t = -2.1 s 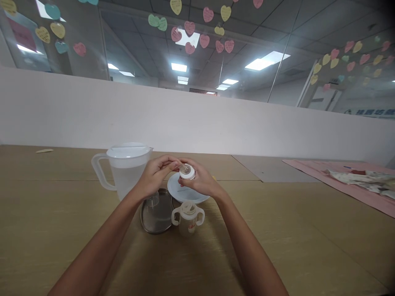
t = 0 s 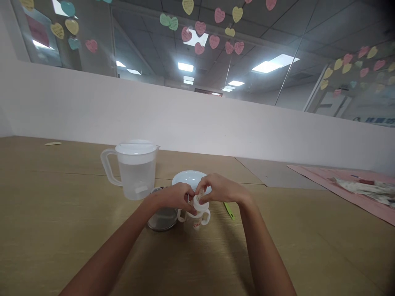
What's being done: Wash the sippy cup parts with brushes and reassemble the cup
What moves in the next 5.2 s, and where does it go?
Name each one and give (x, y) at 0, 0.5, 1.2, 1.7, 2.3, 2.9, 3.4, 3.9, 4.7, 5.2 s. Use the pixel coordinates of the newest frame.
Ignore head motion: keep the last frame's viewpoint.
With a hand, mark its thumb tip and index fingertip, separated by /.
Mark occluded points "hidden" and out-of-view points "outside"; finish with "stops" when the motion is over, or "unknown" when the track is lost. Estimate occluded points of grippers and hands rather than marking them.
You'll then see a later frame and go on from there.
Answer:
white screw collar ring: (201, 203) (196, 205) (195, 209) (197, 208) (196, 207) (199, 208) (196, 204) stops
clear dome cap: hidden hidden hidden hidden hidden hidden hidden (176, 175) (197, 186) (196, 194)
left hand: (197, 215)/(191, 208) (193, 223)/(198, 206) (187, 225)/(192, 208) (189, 225)/(193, 209) (189, 224)/(196, 206) (194, 225)/(203, 209) (158, 198)/(162, 194) (171, 180)/(180, 174) (200, 193)/(207, 177) (198, 200)/(206, 187)
right hand: (202, 202)/(199, 199) (199, 202)/(191, 203) (201, 201)/(191, 208) (202, 202)/(194, 203) (196, 207)/(196, 200) (198, 204)/(197, 201) (193, 201)/(197, 195) (197, 194)/(198, 184) (201, 197)/(197, 183) (202, 207)/(203, 199)

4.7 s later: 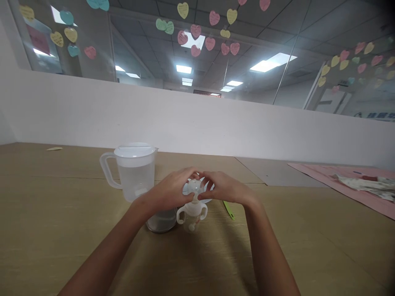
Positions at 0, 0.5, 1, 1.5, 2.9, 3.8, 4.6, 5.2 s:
clear silicone nipple: (195, 199) (195, 199) (195, 199) (195, 199) (195, 199) (195, 199) (196, 200) (197, 191)
clear dome cap: (195, 187) (194, 195) (195, 196) (195, 197) (203, 182) hidden hidden hidden
left hand: (197, 194)/(204, 178) (196, 201)/(204, 188) (195, 202)/(204, 185) (179, 193)/(185, 167) (190, 222)/(193, 209) (189, 223)/(193, 207) (189, 222)/(195, 207) (193, 225)/(196, 211)
right hand: (198, 198)/(195, 184) (200, 208)/(201, 199) (199, 208)/(198, 197) (205, 201)/(202, 179) (204, 191)/(202, 180) (192, 186)/(196, 194) (196, 196)/(197, 197) (204, 187)/(193, 185)

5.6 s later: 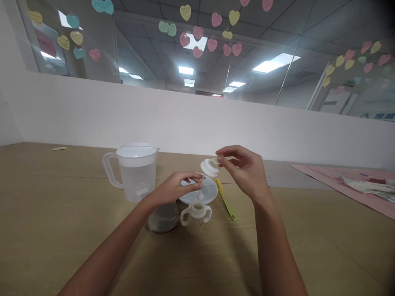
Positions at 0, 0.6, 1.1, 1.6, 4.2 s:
white screw collar ring: (210, 168) (216, 161) (195, 174) (194, 171) (192, 196)
clear silicone nipple: (214, 162) (220, 158) (198, 169) (198, 167) hidden
weighted drinking straw: (199, 180) (196, 186) hidden hidden (202, 192)
clear lidded water pitcher: (138, 173) (138, 173) (138, 173) (138, 173) (149, 165)
left hand: (203, 184)/(206, 183) (195, 188)/(196, 189) (206, 176)/(203, 163) (204, 178)/(197, 153) (154, 153)/(141, 135)
right hand: (220, 160)/(217, 155) (225, 155)/(225, 154) (200, 163)/(199, 160) (198, 165)/(197, 164) (240, 194)/(237, 193)

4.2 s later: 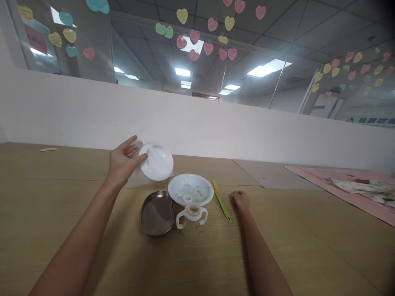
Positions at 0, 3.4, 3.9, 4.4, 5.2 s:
clear lidded water pitcher: (144, 167) (137, 173) (135, 174) stops
left hand: (149, 155)/(137, 137) (122, 153)/(110, 151) unknown

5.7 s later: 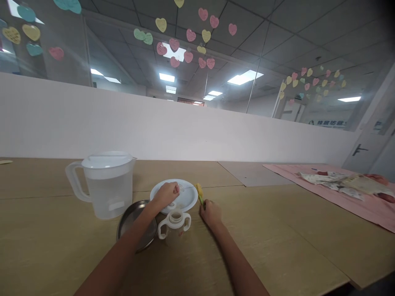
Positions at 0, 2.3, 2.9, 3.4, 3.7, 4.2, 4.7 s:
clear dome cap: (173, 198) (173, 198) (173, 191) (173, 184) (176, 184) (180, 184) hidden
weighted drinking straw: (182, 190) hidden hidden hidden hidden hidden (129, 222)
yellow sponge brush with green handle: (203, 203) (196, 193) (194, 193) (195, 193) (195, 198) (197, 196) (204, 199)
left hand: (177, 194)/(179, 194) (151, 202)/(151, 203) (177, 194)/(177, 193) (171, 188)/(177, 171) (171, 190)/(190, 173) (185, 177)/(185, 181) (186, 199)/(199, 194)
right hand: (202, 205)/(204, 208) (203, 201)/(201, 200) (201, 202)/(200, 201) (202, 202)/(199, 200) (201, 203)/(198, 201) (203, 205)/(199, 199) (203, 199)/(205, 206)

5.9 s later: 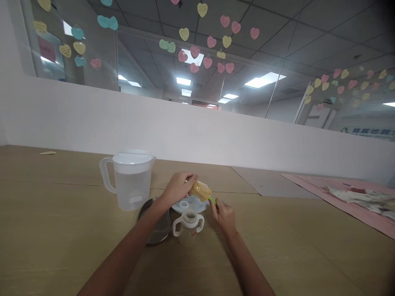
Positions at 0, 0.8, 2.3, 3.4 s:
clear dome cap: (196, 187) (165, 184) hidden hidden
left hand: (200, 177)/(200, 182) (168, 191)/(171, 182) unknown

